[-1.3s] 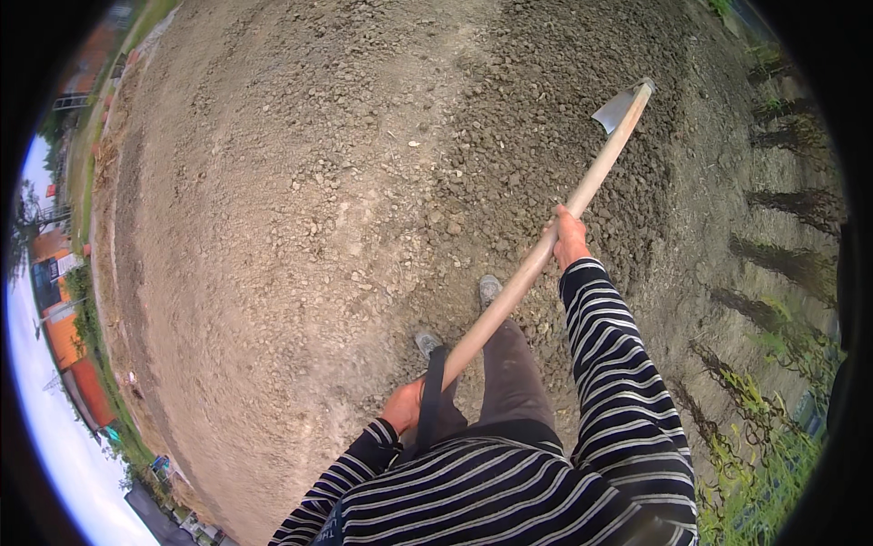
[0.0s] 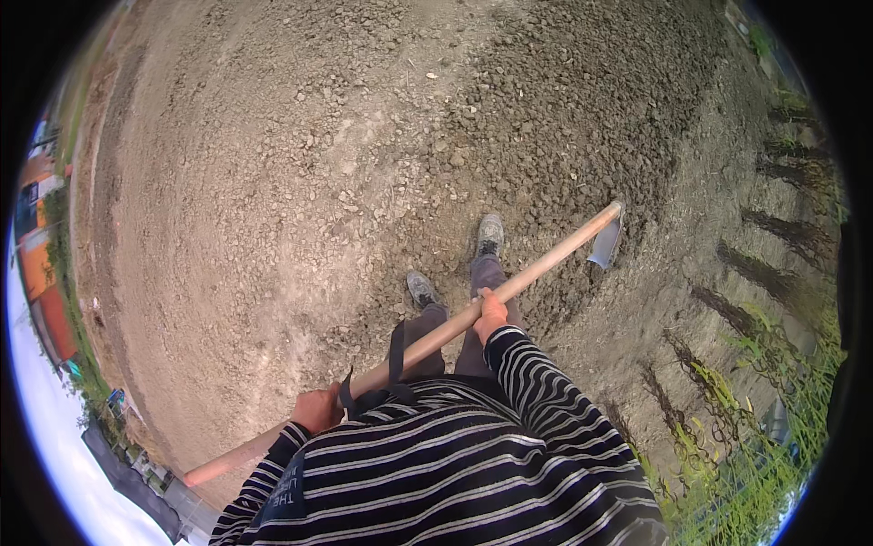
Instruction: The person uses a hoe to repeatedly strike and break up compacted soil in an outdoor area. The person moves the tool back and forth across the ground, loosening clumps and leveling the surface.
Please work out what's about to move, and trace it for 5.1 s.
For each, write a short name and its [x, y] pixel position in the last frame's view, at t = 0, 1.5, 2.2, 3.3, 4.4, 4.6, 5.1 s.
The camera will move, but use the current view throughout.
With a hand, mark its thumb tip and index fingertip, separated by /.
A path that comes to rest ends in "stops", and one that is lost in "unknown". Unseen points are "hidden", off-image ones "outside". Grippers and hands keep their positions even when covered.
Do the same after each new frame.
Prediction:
wooden-handled hoe: [457, 324] [437, 328] [419, 314] [476, 343] [559, 285] [579, 259] [541, 275]
left hand: [340, 412]/[334, 399] [320, 423]/[314, 415] [280, 412]/[274, 399] [335, 371]/[336, 358] [452, 322]/[454, 308] [472, 287]/[478, 275] [377, 337]/[378, 315]
right hand: [479, 290]/[484, 293] [451, 299]/[456, 304] [431, 289]/[435, 296] [522, 318]/[520, 324] [621, 254]/[614, 256] [630, 234]/[625, 235] [583, 252]/[574, 259]

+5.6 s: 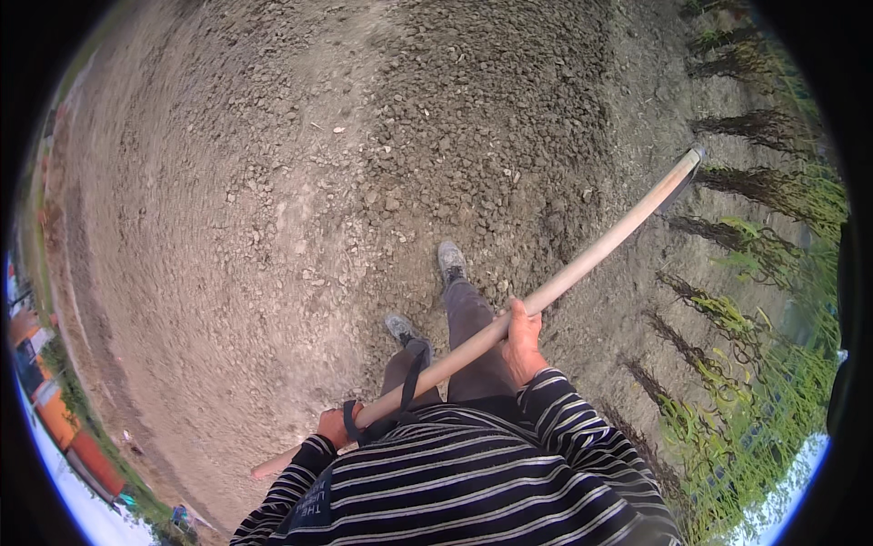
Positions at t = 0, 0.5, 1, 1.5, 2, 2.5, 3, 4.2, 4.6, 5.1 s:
wooden-handled hoe: [494, 332] [430, 368] [442, 371] [460, 388] [442, 388] [487, 383] [448, 423] [472, 430] [429, 449] [476, 417]
left hand: [365, 428]/[358, 413] [329, 471]/[316, 463] [337, 469]/[334, 460] [347, 456]/[342, 447] [336, 466]/[331, 457] [375, 454]/[372, 442] [361, 486]/[358, 481] [395, 481]/[390, 474] [362, 527]/[357, 522] [411, 479]/[406, 472]
right hand: [508, 300]/[517, 301] [442, 338]/[442, 342] [446, 348]/[462, 350] [508, 341]/[502, 345] [492, 324]/[491, 332] [546, 322]/[547, 324] [490, 368]/[491, 372] [536, 366]/[535, 371] [468, 372]/[470, 376] [549, 319]/[550, 320]

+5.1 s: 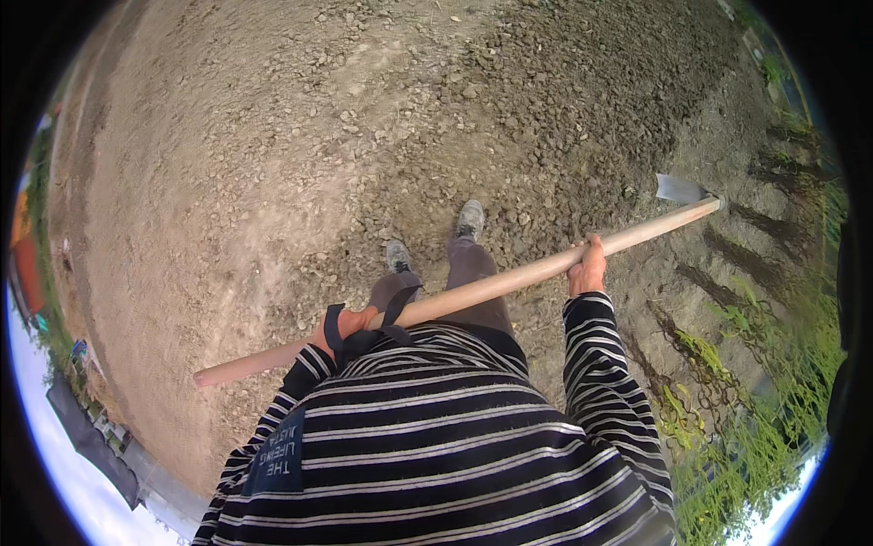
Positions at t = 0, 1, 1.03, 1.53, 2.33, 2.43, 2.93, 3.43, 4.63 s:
wooden-handled hoe: [483, 289] [434, 305] [437, 304] [469, 279] [410, 302] [378, 318] [397, 298] [370, 304] [392, 215]
left hand: [371, 333]/[368, 323] [327, 378]/[326, 370] [326, 382]/[326, 373] [364, 344]/[360, 331] [311, 387]/[306, 377] [286, 409]/[282, 398] [296, 375]/[294, 362] [261, 381]/[256, 371] [303, 349]/[303, 342]
right hand: [587, 234]/[585, 239] [495, 237]/[497, 242] [492, 238]/[494, 243] [563, 209]/[561, 215] [483, 226]/[486, 230] [437, 245]/[440, 248] [449, 247]/[473, 253] [423, 259]/[426, 264] [450, 124]/[460, 133]

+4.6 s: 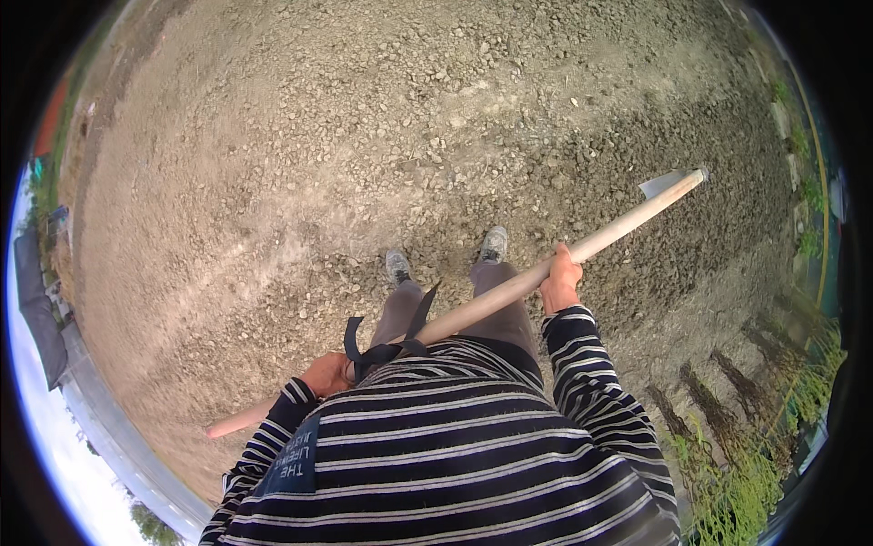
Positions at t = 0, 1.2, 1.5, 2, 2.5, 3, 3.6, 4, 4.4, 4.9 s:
wooden-handled hoe: [484, 304] [428, 324] [461, 299] [461, 296] [439, 314] [431, 320] [405, 339] [402, 327] [416, 332] [385, 330]
left hand: [354, 385]/[352, 375] [313, 416]/[307, 411] [337, 387]/[334, 374] [344, 393]/[341, 382] [322, 401]/[314, 388] [319, 393]/[315, 383] [299, 406]/[295, 400] [286, 429]/[296, 426] [302, 421]/[305, 414] [280, 414]/[281, 406]
right hand: [559, 244]/[560, 251] [447, 287]/[452, 291] [498, 249]/[504, 254] [494, 251]/[498, 254] [486, 264]/[487, 269] [481, 267]/[494, 271] [443, 299]/[450, 302] [401, 310]/[429, 312] [440, 291]/[442, 294] [413, 286]/[416, 291]

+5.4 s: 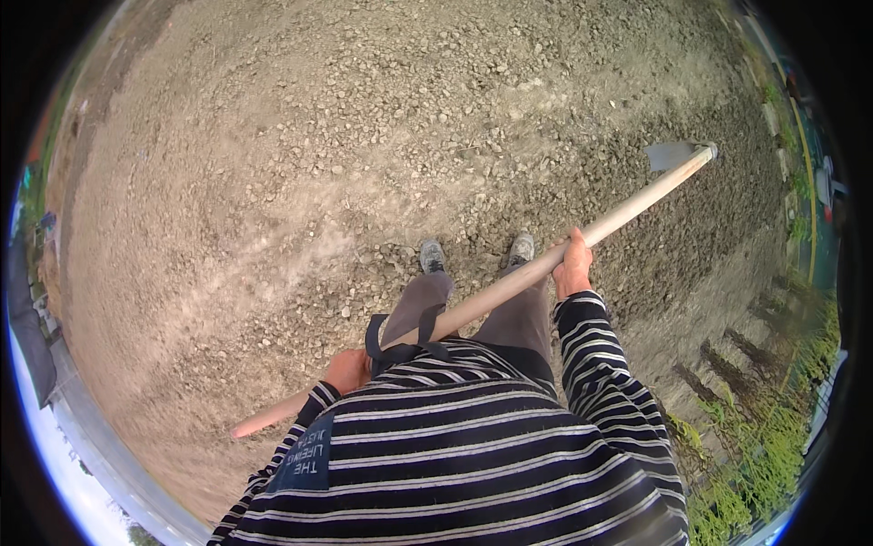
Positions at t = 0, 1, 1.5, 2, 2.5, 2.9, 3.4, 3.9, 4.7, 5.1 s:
wooden-handled hoe: [498, 292] [512, 338] [524, 330] [440, 351] [393, 351] [431, 345] [399, 335] [463, 331] [491, 346] [498, 357]
left hand: [376, 367]/[368, 358] [403, 435]/[396, 423] [408, 401]/[402, 389] [322, 405]/[322, 393] [281, 423]/[278, 411] [309, 414]/[307, 401] [290, 433]/[289, 429] [333, 413]/[323, 403] [345, 403]/[340, 392] [329, 407]/[327, 395]
right hand: [571, 227]/[568, 232] [551, 279]/[551, 284] [581, 277]/[581, 282] [500, 306]/[501, 309] [452, 298]/[449, 301] [478, 302]/[487, 305] [403, 312]/[415, 313] [503, 291]/[505, 295] [535, 315]/[537, 318] [527, 336]/[522, 340]

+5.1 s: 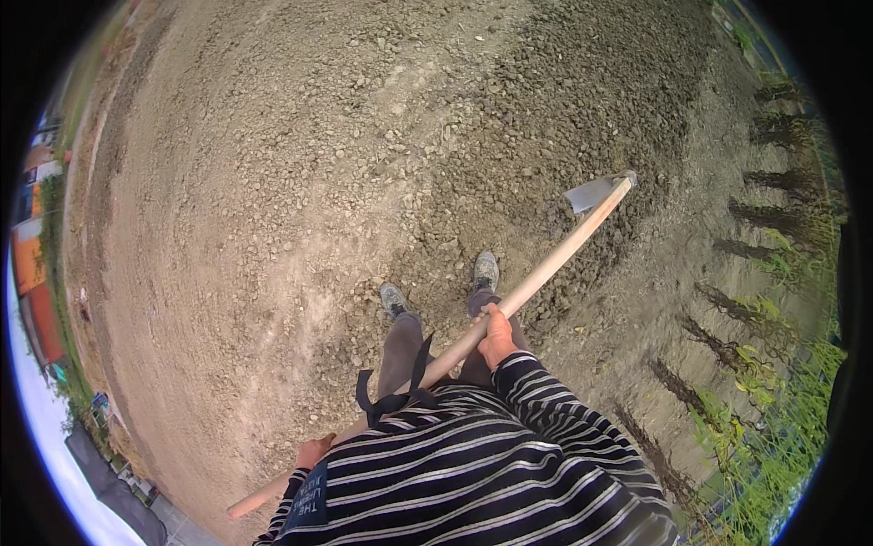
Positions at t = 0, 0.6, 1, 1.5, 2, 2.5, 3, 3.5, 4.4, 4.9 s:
wooden-handled hoe: [471, 339] [510, 341] [524, 323] [494, 346] [466, 366] [469, 355] [477, 349] [524, 310] [510, 318] [547, 315]
left hand: [335, 448]/[333, 438] [371, 462]/[368, 456] [375, 431]/[373, 424] [349, 447]/[346, 444] [322, 472]/[322, 462] [317, 440]/[314, 436] [317, 427]/[315, 420] [371, 387]/[364, 370] [350, 397]/[340, 388] [375, 372]/[370, 361]
right hand: [488, 303]/[486, 309] [539, 286]/[542, 291] [574, 256]/[576, 261] [535, 292]/[537, 295] [492, 324]/[494, 326] [485, 331]/[510, 335] [505, 319]/[500, 321] [573, 269]/[584, 284] [561, 275]/[559, 280] [608, 277]/[607, 282]

